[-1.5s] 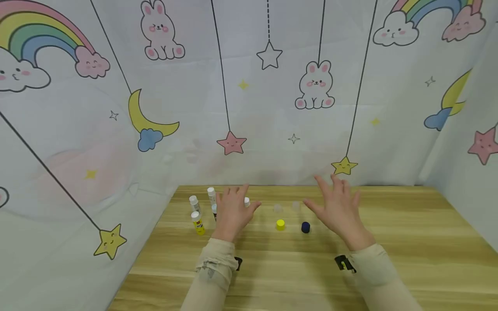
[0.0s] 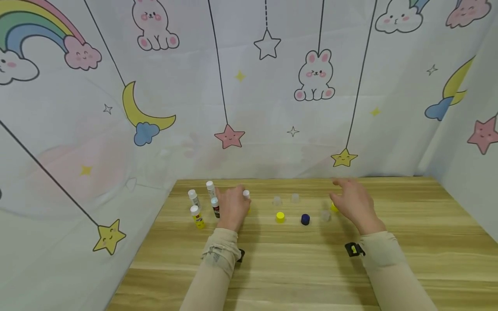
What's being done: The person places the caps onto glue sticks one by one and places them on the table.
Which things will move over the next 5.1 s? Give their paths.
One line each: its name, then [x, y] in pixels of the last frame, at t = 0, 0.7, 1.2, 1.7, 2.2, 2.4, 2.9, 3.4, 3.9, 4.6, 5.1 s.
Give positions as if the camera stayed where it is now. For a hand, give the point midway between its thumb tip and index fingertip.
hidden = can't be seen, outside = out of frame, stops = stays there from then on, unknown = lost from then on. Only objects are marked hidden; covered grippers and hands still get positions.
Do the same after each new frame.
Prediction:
large yellow glue stick: [247, 198] [248, 191] [250, 189] [249, 184] [253, 185] [253, 185] [255, 189] [258, 191] [266, 195] [268, 200] [269, 205]
large yellow cap: [334, 207] [335, 202] [333, 204] [333, 206] [336, 203] [336, 203] [331, 201] [325, 199] [313, 197] [300, 192] [297, 193]
left hand: [244, 196] [245, 189] [249, 186] [248, 180] [251, 178] [250, 178] [254, 187] [257, 188] [265, 193] [269, 198] [271, 203]
right hand: [325, 187] [324, 199] [323, 204] [326, 205] [327, 201] [327, 202] [322, 201] [316, 198] [305, 196] [294, 191] [292, 192]

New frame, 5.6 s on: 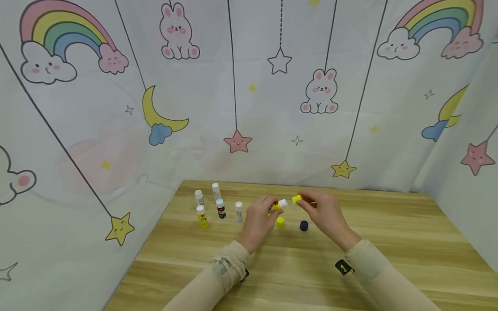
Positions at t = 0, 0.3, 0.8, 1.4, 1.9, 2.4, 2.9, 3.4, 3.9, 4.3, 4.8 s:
large yellow cap: [296, 199] [294, 200] [291, 202] [291, 202] [291, 203] [290, 204] [291, 205] [291, 205] [290, 207] stops
right hand: [291, 198] [290, 198] [287, 200] [287, 201] [287, 202] [287, 204] [287, 204] [287, 204] [286, 205] [285, 207] [284, 209]

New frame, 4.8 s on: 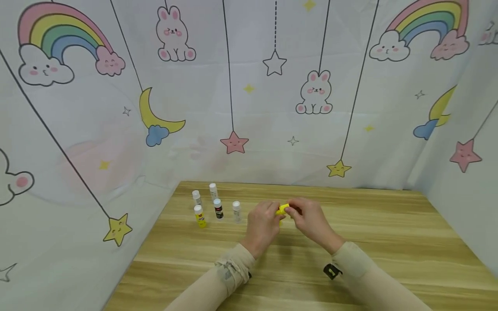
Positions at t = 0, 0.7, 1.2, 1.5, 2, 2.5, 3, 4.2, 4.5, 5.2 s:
large yellow glue stick: [279, 212] [276, 212] [289, 211] [298, 213] [314, 215] [336, 219] [349, 223] [389, 225] [398, 225] [422, 234]
large yellow cap: [285, 208] [285, 208] [300, 206] [309, 206] [325, 208] [346, 212] [359, 216] [399, 217] [409, 217] [430, 225]
left hand: [278, 211] [276, 212] [270, 208] [262, 204] [252, 201] [247, 200] [242, 200] [236, 203] [238, 206] [239, 209]
right hand: [280, 208] [279, 206] [293, 204] [303, 206] [317, 209] [336, 214] [349, 217] [387, 216] [396, 217] [419, 226]

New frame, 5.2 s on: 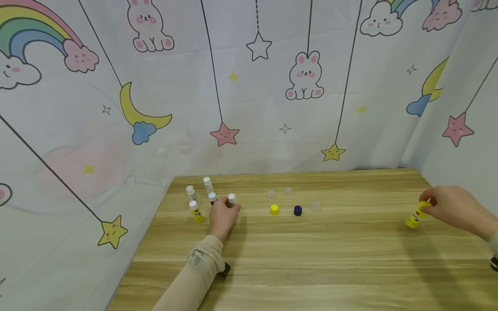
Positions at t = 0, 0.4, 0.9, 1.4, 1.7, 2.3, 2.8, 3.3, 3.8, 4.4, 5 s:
right hand: [414, 206] [415, 210] [415, 213] [414, 212] [414, 211] [407, 200] [387, 198] [364, 195] [348, 193] [338, 192] [329, 194]

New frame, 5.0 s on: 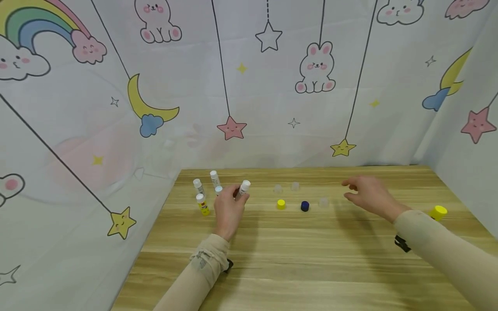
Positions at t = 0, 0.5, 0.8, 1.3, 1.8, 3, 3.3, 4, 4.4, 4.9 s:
white glue stick: [243, 189] [245, 190] [246, 189] [245, 190] [245, 191] [247, 191] [248, 192] [251, 190] [254, 190] [262, 187]
clear plastic cap: [324, 202] [324, 202] [324, 202] [324, 202] [323, 202] [322, 199] [322, 198] [318, 190] [313, 188] [304, 183]
left hand: [243, 189] [244, 189] [245, 189] [244, 190] [245, 190] [247, 190] [247, 190] [251, 189] [254, 189] [261, 186]
right hand: [338, 190] [329, 195] [323, 196] [317, 197] [315, 201] [314, 198] [314, 197] [311, 188] [306, 186] [297, 182]

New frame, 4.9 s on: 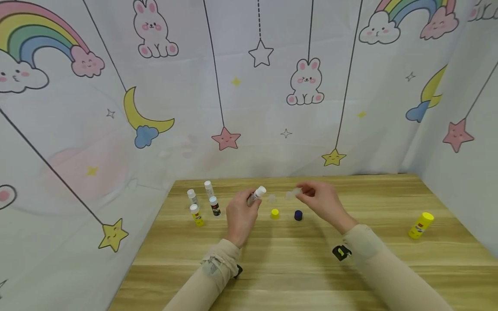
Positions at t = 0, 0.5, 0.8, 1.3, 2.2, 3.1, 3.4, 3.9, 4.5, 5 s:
white glue stick: [256, 195] [259, 197] [261, 197] [263, 200] [267, 201] [268, 202] [267, 203] [268, 203] [269, 205] [272, 201]
clear plastic cap: [297, 191] [290, 190] [287, 189] [285, 189] [281, 192] [279, 195] stops
left hand: [255, 194] [258, 196] [259, 197] [262, 198] [264, 200] stops
right hand: [291, 190] [285, 189] [282, 188] [280, 187] [277, 191] [275, 194] stops

